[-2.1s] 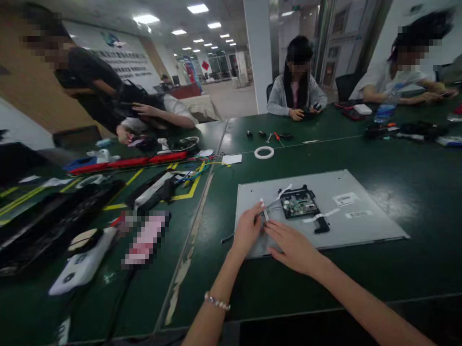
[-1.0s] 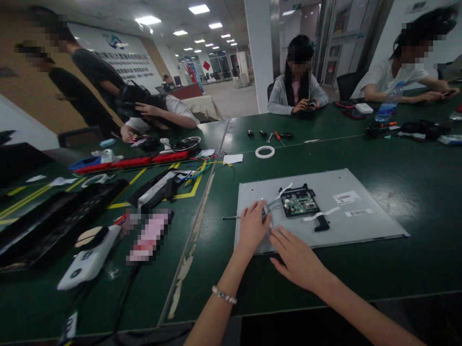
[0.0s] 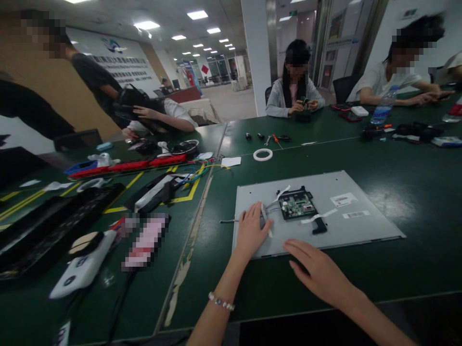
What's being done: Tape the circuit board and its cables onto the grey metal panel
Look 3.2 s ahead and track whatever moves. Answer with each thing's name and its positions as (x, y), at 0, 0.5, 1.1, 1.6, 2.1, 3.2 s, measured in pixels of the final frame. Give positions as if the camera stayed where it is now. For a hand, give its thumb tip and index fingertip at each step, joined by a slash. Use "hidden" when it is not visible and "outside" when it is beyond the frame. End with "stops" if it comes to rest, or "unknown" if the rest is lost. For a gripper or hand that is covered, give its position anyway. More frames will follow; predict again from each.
grey metal panel: (314, 214) (314, 214) (316, 214) (327, 218) (330, 218) (396, 186)
circuit board in black bracket with cables: (296, 205) (296, 205) (297, 204) (310, 208) (310, 207) (399, 183)
left hand: (269, 220)/(263, 204) (260, 215)/(259, 203) (259, 218)/(263, 209) (256, 218)/(261, 210) stops
right hand: (296, 264)/(283, 248) (352, 216)/(345, 205) (333, 214)/(325, 198) (350, 222)/(341, 203) (304, 261)/(285, 238) (359, 195)/(359, 182)

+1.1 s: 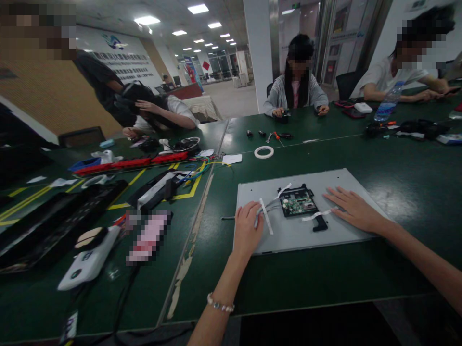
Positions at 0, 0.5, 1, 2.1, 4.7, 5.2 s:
grey metal panel: (315, 211) (327, 216) (330, 216) (397, 184) (430, 181) (430, 181)
circuit board in black bracket with cables: (297, 202) (310, 206) (310, 205) (400, 182) hidden hidden
left hand: (259, 216)/(263, 207) (256, 216)/(261, 208) (254, 216)/(258, 207) (255, 217)/(257, 207) (263, 223)/(268, 214) (263, 223)/(268, 214)
right hand: (333, 212)/(325, 196) (350, 220)/(341, 201) (303, 258)/(285, 235) (359, 193)/(360, 180) unknown

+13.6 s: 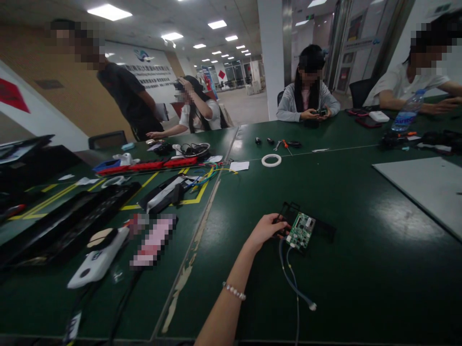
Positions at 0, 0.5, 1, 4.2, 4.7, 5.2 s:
grey metal panel: (430, 188) (430, 188) (430, 188) hidden hidden (360, 216)
circuit board in black bracket with cables: (302, 230) (301, 230) (302, 230) (302, 230) (300, 231) (283, 214)
white tape strip: hidden hidden (416, 212) outside stops
left hand: (288, 225)/(289, 224) (288, 226)/(289, 224) (288, 225)/(290, 224) (288, 225)/(290, 224) (288, 220)/(287, 218) (271, 207)/(270, 207)

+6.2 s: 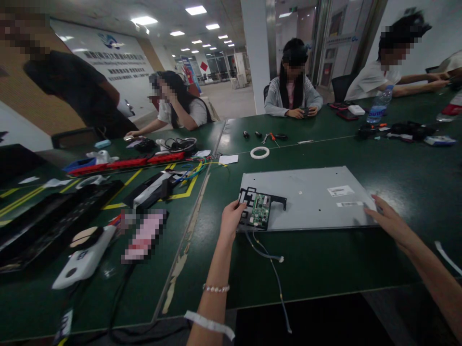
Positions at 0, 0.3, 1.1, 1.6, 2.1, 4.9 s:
grey metal panel: (307, 199) (302, 202) (298, 208) (300, 212) stops
circuit board in black bracket with cables: (258, 210) (254, 219) (255, 220) (277, 212) (292, 196) (292, 202)
left hand: (248, 203)/(248, 205) (242, 213)/(243, 213) (246, 213)/(246, 215) (276, 200)/(275, 201) (279, 210)/(271, 186) (282, 217)/(283, 199)
right hand: (367, 207)/(372, 197) (361, 208)/(368, 196) (357, 220)/(363, 204) (290, 220)/(284, 190) (296, 198)/(300, 185) unknown

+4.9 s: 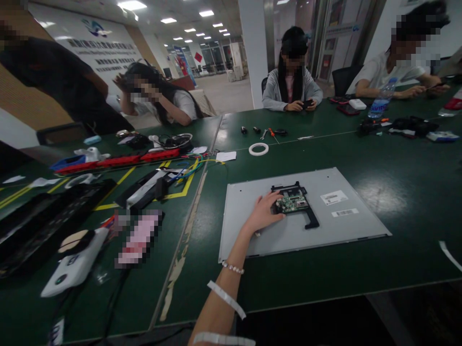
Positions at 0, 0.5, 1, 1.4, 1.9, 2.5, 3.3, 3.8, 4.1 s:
white tape strip: (450, 256) (424, 241) (394, 225) (317, 197) (282, 208) (281, 186) (276, 189) stops

